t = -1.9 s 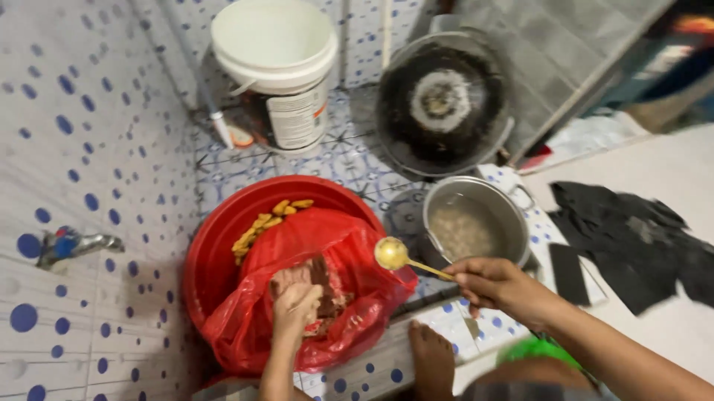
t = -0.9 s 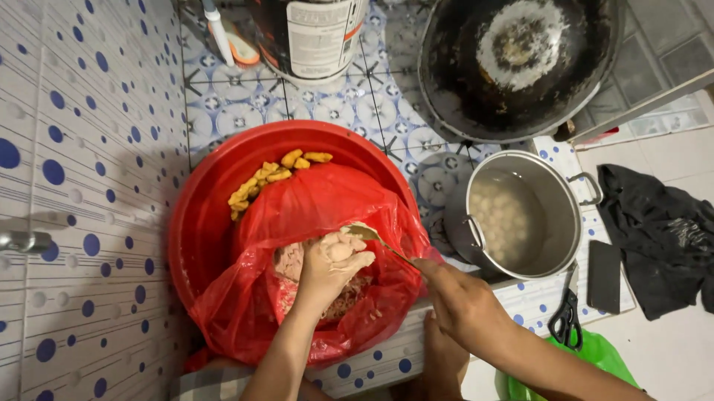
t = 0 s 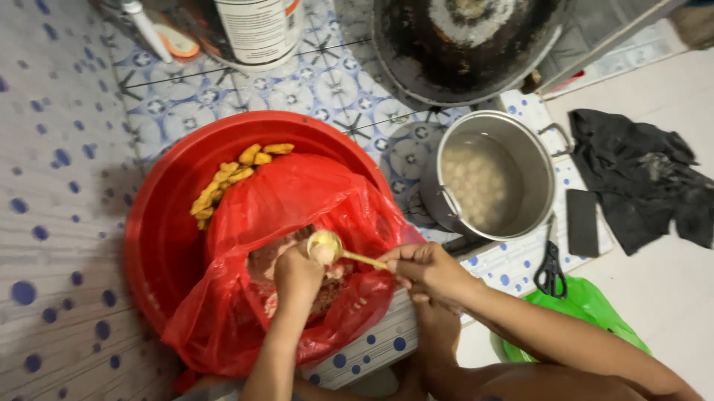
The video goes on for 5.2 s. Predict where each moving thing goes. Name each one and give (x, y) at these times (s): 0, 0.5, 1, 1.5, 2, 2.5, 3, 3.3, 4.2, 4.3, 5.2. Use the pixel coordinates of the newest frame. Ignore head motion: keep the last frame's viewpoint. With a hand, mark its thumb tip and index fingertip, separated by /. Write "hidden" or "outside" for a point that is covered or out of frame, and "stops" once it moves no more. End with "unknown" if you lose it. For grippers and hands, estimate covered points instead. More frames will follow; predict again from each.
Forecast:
gold spoon: (348, 255) (498, 176) (508, 166) (377, 260) (358, 268) (479, 161) (474, 203) (502, 163) (463, 168) (453, 172) (338, 243)
handful of pink meat paste: (301, 267) (303, 253) (300, 254) (302, 247) (318, 249) (309, 255) (321, 257) (318, 256) (313, 256) (311, 262) (310, 262)
pink meatball: (322, 253) (481, 163) hidden hidden hidden hidden hidden hidden hidden hidden hidden
left hand: (319, 254)/(318, 253) (323, 251)/(310, 264) (322, 251)/(308, 265) (331, 242)/(312, 250) (339, 247)/(341, 257) (329, 244)/(321, 243) (319, 240)/(336, 261) (342, 255)/(339, 249) (344, 253)/(332, 252) (340, 252)/(329, 263) (340, 255)/(327, 261)
right hand: (390, 264)/(382, 264) (516, 199)/(509, 193) (523, 193)/(516, 186) (414, 270)/(406, 265) (393, 271)/(383, 274) (507, 187)/(499, 182) (496, 214)/(489, 213) (521, 196)/(519, 181) (493, 190)/(484, 183) (485, 194)/(477, 188) (392, 273)/(374, 251)

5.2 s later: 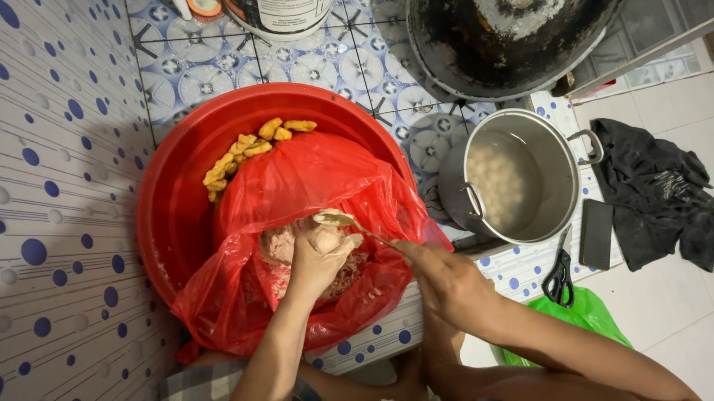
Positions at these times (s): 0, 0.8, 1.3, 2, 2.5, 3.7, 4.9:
gold spoon: (361, 229) (437, 191) (518, 177) (535, 159) (538, 165) (539, 161) (409, 232)
handful of pink meat paste: (324, 245) (308, 239) (310, 238) (291, 253) (290, 250) (320, 259) (314, 253)
pink meatball: (326, 238) (412, 180) (496, 167) hidden hidden hidden hidden
left hand: (356, 240)/(341, 245) (324, 237)/(319, 243) (330, 238)/(322, 245) (304, 265)/(302, 261) (311, 261)/(299, 255) (333, 284)/(328, 236) (330, 234)/(325, 231)
right hand: (415, 266)/(400, 242) (477, 217)/(470, 216) (532, 201)/(526, 193) (549, 185)/(543, 178) (552, 190)/(547, 183) (558, 190)/(550, 183) (451, 258)/(438, 247)

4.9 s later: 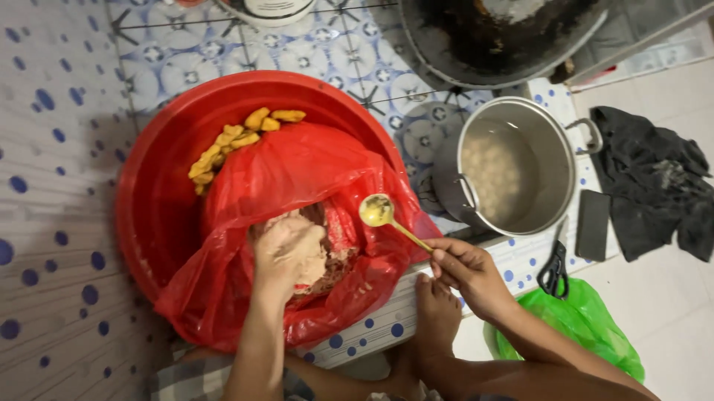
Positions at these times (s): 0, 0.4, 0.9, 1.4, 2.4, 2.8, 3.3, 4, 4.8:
gold spoon: (398, 227) (399, 226) (397, 227) (397, 227) (390, 221) (339, 237) (338, 246) (519, 183) (505, 171)
pink meatball: hidden hidden hidden hidden hidden (299, 244) (313, 244) (504, 165) hidden
left hand: (318, 231)/(313, 228) (320, 241)/(307, 246) (325, 238)/(316, 234) (302, 240)/(296, 238) (330, 242)/(316, 232) (330, 249)/(321, 244) (318, 244)/(317, 241) (318, 235)/(308, 248) (326, 226)/(304, 239)
right hand: (441, 253)/(428, 242) (441, 252)/(428, 241) (437, 252)/(425, 241) (438, 252)/(424, 241) (432, 249)/(420, 237) (389, 260)/(371, 244) (382, 264)/(366, 261) (540, 212)/(534, 202) (519, 214)/(515, 195)

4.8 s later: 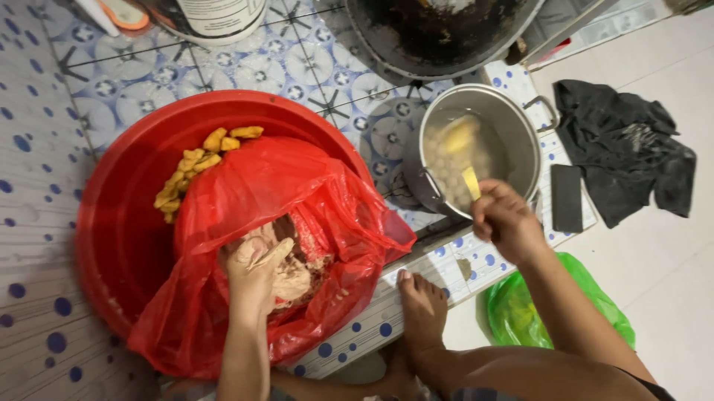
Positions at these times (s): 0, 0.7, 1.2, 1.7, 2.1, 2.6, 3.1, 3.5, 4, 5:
gold spoon: (465, 162) (339, 268) (355, 265) (359, 257) (359, 257) (360, 256) (360, 257) (359, 258) (357, 244) (310, 254)
handful of pink meat paste: (268, 265) (289, 252) (264, 255) (280, 262) (281, 265) (277, 262) (278, 261) (279, 263) (272, 262) (280, 266)
left hand: (292, 239)/(271, 256) (340, 262)/(316, 243) (297, 246)/(279, 249) (282, 234)/(287, 249) (306, 253)/(290, 257) (304, 246)/(295, 242) (296, 249)/(290, 248) (306, 252)/(294, 246) (300, 245)/(296, 251) (296, 249)/(293, 256)
right hand: (483, 202)/(478, 184) (377, 271)/(363, 273) (395, 274)/(377, 268) (401, 270)/(385, 265) (401, 271)/(385, 267) (401, 270)/(385, 266) (401, 271)/(385, 267) (401, 273)/(384, 269) (399, 263)/(384, 257) (350, 271)/(335, 266)

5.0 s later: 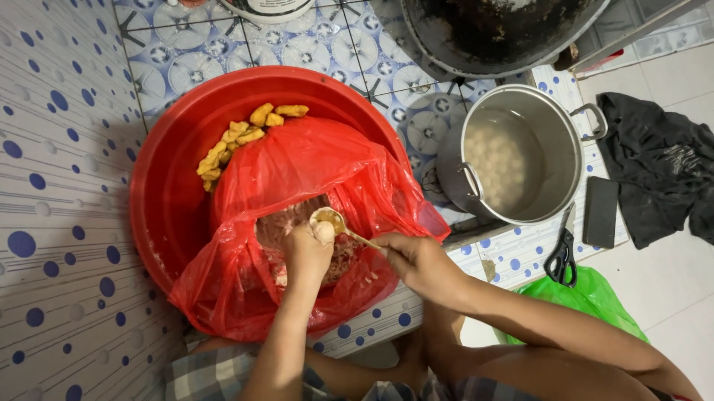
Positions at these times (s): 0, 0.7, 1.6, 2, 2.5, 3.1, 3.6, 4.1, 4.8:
gold spoon: (348, 233) (526, 183) (359, 267) (376, 252) (395, 266) stops
handful of pink meat paste: (311, 244) (304, 229) (316, 255) (325, 237) (308, 242) (312, 240) stops
pink meatball: (324, 232) (508, 167) hidden hidden hidden hidden hidden hidden hidden
left hand: (328, 229)/(324, 236) (324, 226)/(317, 234) (325, 230)/(309, 249) (365, 246)/(358, 238) (332, 234)/(314, 244) (337, 226)/(328, 224) (311, 220)/(318, 230) (340, 234)/(328, 242) (340, 239)/(331, 232)
right hand: (387, 254)/(372, 248) (541, 210)/(535, 200) (399, 277)/(382, 275) (415, 254)/(403, 256) (431, 278)/(416, 273) (439, 272)/(423, 265) stops

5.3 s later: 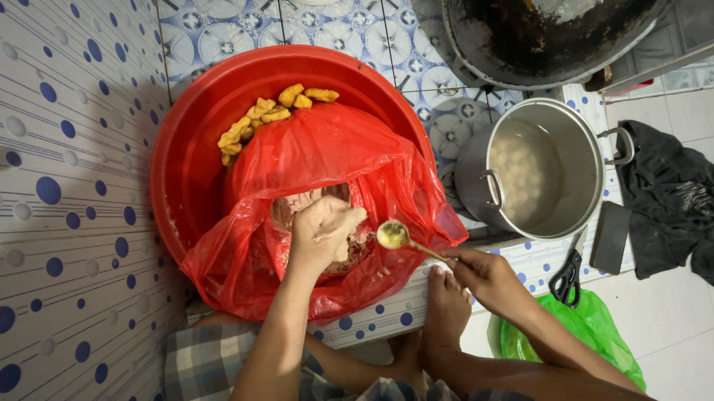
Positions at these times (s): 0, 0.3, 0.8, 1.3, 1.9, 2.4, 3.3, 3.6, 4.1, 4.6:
gold spoon: (415, 246) (410, 207) (374, 219) (391, 221) (551, 208) (510, 195) (407, 254) stops
handful of pink meat paste: (328, 223) (336, 220) (337, 234) (327, 218) (323, 212) (332, 218) (337, 213) (311, 212) (331, 213) (335, 212)
pink meatball: hidden hidden (333, 215) (368, 214) (532, 200) hidden hidden hidden hidden hidden
left hand: (362, 212)/(354, 216) (374, 226)/(361, 212) (362, 219)/(355, 223) (345, 213)/(339, 218) (347, 214)/(336, 223) (357, 207)/(341, 221) (364, 203)/(353, 197) (340, 196)/(323, 206) (363, 203)/(352, 200) (375, 218)/(354, 205)
right hand: (452, 267)/(439, 258) (452, 240)/(436, 223) (411, 247)/(393, 230) (438, 240)/(427, 237) (564, 233)/(559, 224) (546, 221)/(538, 214) (446, 266)/(435, 263) (450, 274)/(435, 271) stops

